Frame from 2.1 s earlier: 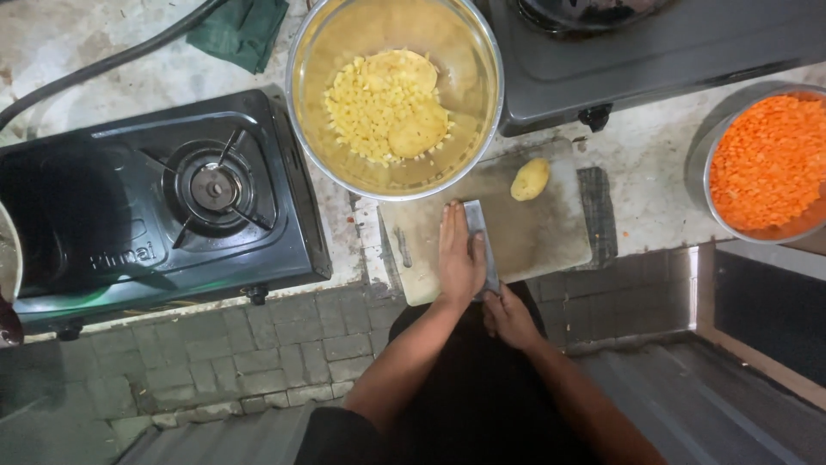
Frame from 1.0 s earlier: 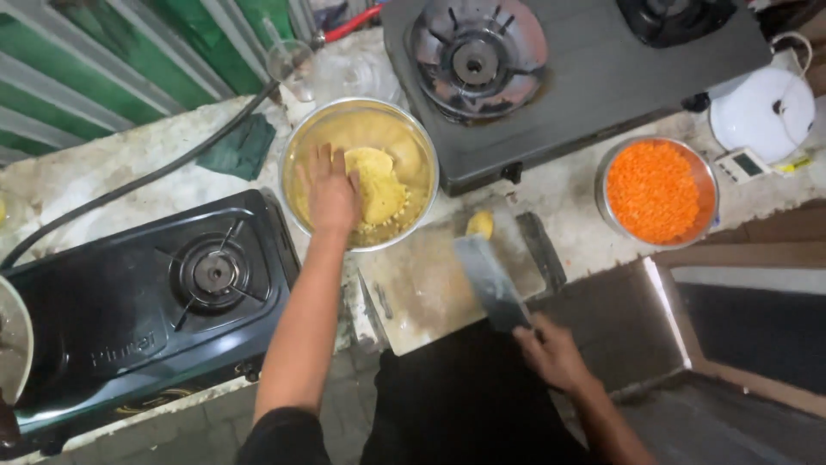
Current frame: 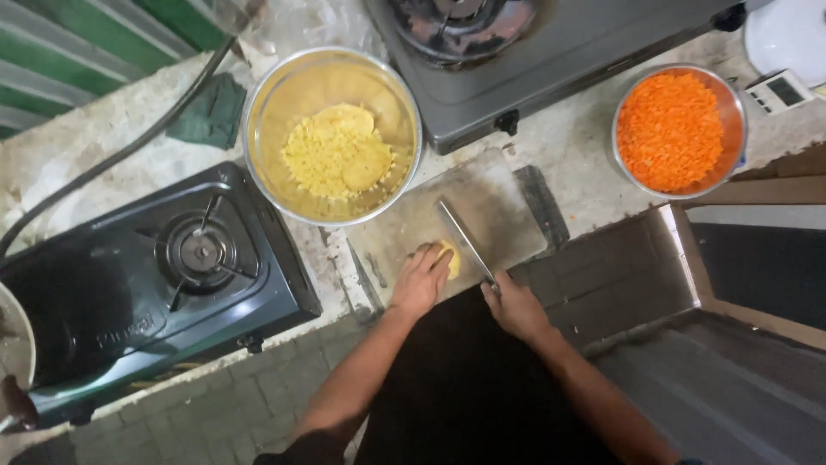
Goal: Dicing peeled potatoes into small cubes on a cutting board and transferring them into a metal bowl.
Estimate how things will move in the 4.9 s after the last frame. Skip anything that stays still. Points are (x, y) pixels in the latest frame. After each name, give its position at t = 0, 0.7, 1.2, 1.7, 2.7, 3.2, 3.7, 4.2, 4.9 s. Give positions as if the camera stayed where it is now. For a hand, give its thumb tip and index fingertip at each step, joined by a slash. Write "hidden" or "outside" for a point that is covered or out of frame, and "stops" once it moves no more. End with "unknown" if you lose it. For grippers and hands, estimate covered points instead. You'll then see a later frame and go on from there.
steel cleaver: (467, 242) (452, 238) (451, 241) (443, 227) (440, 226) (446, 249) (437, 230) (443, 250) (484, 218)
left hand: (448, 271)/(451, 253) (451, 269)/(452, 255) (451, 271)/(451, 257) (451, 269)/(450, 258) (449, 268)/(447, 262) (443, 266)/(445, 265) (441, 269)/(442, 269) (440, 267)/(441, 267) (446, 266)/(446, 235)
right hand: (482, 288)/(496, 292) (470, 286)/(477, 290) (467, 292)/(477, 290) (461, 271)/(467, 272) (458, 272)/(462, 273) (461, 300)/(469, 304) (448, 269)/(460, 272) (458, 297)/(468, 303) (494, 265)/(498, 276)

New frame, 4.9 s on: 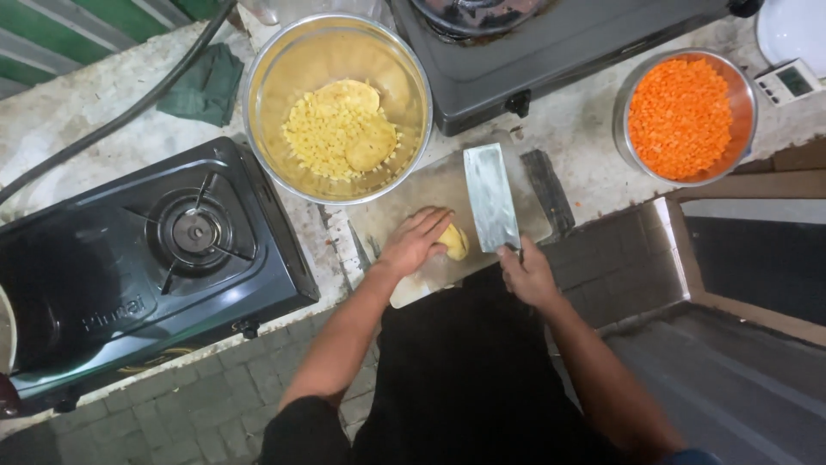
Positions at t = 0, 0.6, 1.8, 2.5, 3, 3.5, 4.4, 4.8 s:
steel cleaver: (492, 200) (505, 219) (485, 219) (461, 220) (456, 222) (447, 212) stops
left hand: (450, 249)/(452, 217) (453, 257)/(474, 235) (458, 253)/(455, 234) (455, 261)/(452, 246) (451, 260)/(450, 247) stops
right hand: (501, 248)/(505, 260) (508, 267)/(508, 270) (493, 264)/(502, 272) (483, 265)/(492, 268) (476, 270)/(486, 270) (471, 257)/(481, 261) (472, 262)/(480, 249) (461, 249)/(469, 255)

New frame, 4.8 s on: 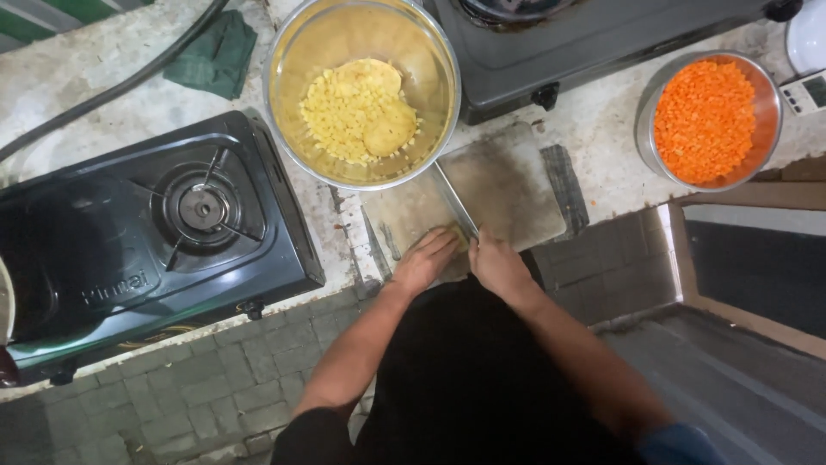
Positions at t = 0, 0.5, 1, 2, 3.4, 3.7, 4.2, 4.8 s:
steel cleaver: (456, 201) (459, 213) (457, 211) (450, 211) (443, 211) stops
left hand: (456, 250)/(458, 242) (452, 250)/(458, 241) (453, 253)/(455, 243) (449, 251)/(455, 244) (442, 251)/(443, 250) (442, 251)/(439, 252) (441, 251)/(436, 255) (442, 247)/(439, 249)
right hand: (474, 241)/(482, 247) (478, 262)/(483, 264) (478, 259)/(483, 258) (469, 258)/(475, 259) (460, 257)/(468, 250) (459, 275)/(464, 265) (456, 263)/(464, 253) (458, 259)/(471, 250)

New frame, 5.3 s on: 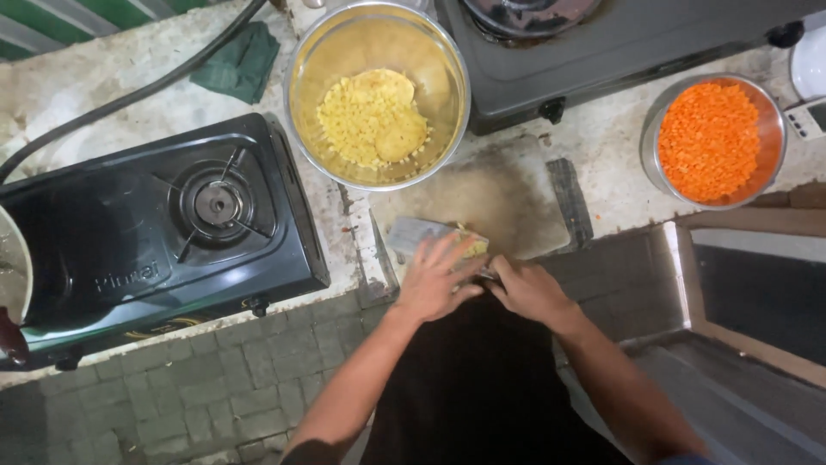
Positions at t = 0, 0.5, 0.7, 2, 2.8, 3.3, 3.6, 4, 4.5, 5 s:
steel cleaver: (426, 240) (497, 276) (550, 274) (459, 227) (460, 209) (506, 228) (537, 232) (534, 231) (521, 232) (530, 242)
large peeled potato: (400, 134) (400, 134) (400, 134) (400, 134) (400, 134) (400, 134) (400, 134) (400, 134) (417, 137) (400, 139)
left hand: (484, 288)/(486, 259) (481, 268)/(487, 234) (467, 261)/(474, 228) (474, 225)/(460, 199) (441, 131)/(430, 107) (373, 94)/(367, 89) (385, 61)/(375, 89) (394, 92)/(383, 93) (415, 132)/(428, 121) (401, 145)/(413, 112)
right hand: (491, 286)/(498, 273) (531, 320)/(533, 305) (593, 332)/(602, 319) (467, 280)/(461, 272) (464, 270)/(471, 278) (527, 288)/(531, 290) (549, 290)/(553, 297) (542, 289)/(545, 294) (530, 289)/(529, 296) (529, 298)/(530, 300)

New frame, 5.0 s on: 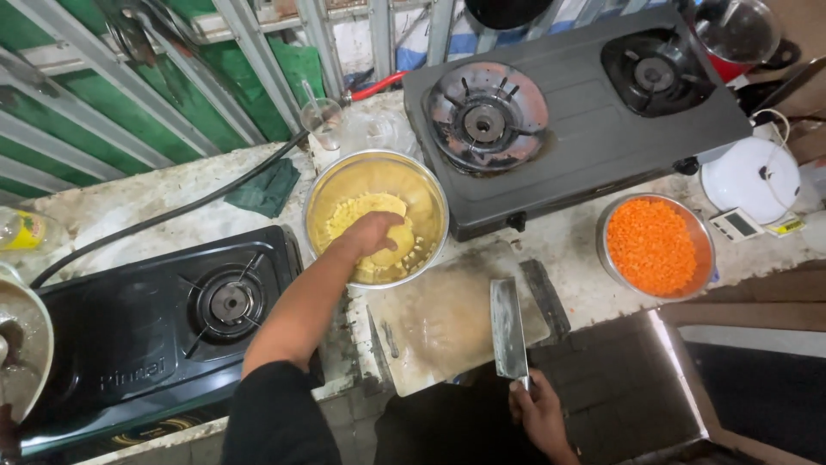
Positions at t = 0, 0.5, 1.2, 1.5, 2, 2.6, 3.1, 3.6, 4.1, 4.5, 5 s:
steel cleaver: (508, 329) (513, 321) (516, 324) (516, 327) (517, 319) (512, 317) (518, 318) (525, 323) (518, 325) (511, 315) (506, 312)
large peeled potato: (392, 243) (401, 247) (402, 247) (398, 248) (407, 248) (390, 250) hidden hidden hidden (380, 261) (384, 262)
left hand: (393, 248)/(402, 221) (401, 269)/(404, 227) (393, 267)/(402, 234) (387, 224)/(393, 220) (398, 246)/(406, 242) (397, 228)/(404, 226) (400, 234)/(399, 225) (413, 259)/(415, 243) (405, 264)/(414, 239) (360, 245)/(366, 251) (395, 255)/(393, 247)
right hand: (514, 383)/(515, 386) (515, 371)/(517, 379) (518, 375)/(523, 384) (516, 377)/(518, 383) (518, 371)/(524, 380) (515, 372)/(518, 378) (521, 375)/(521, 377) (529, 375)/(529, 373) (525, 378)/(526, 375) (520, 369)/(522, 373) (516, 365)/(515, 359)

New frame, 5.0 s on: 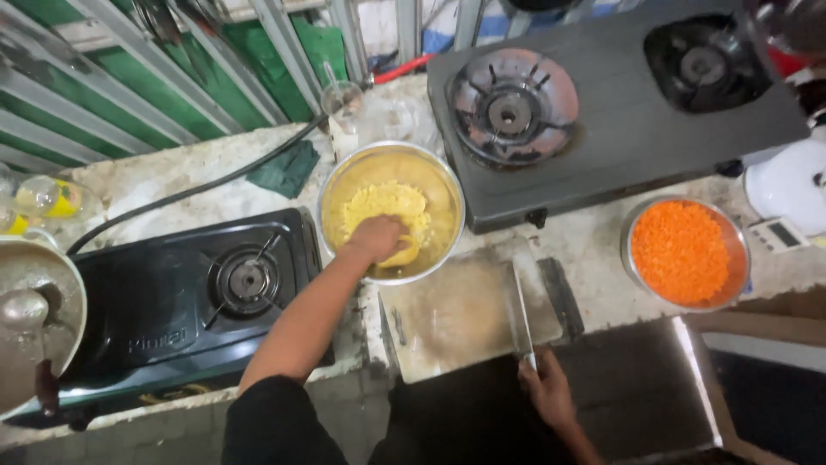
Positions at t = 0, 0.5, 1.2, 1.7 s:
large peeled potato: (399, 251) (402, 246) (391, 207) (393, 235)
left hand: (410, 243)/(408, 235) (396, 241)/(410, 222) (412, 211)/(402, 200) (380, 200)/(384, 202)
right hand: (524, 364)/(524, 358) (522, 369)/(524, 376) (530, 377)/(531, 382) (526, 362)/(528, 356)

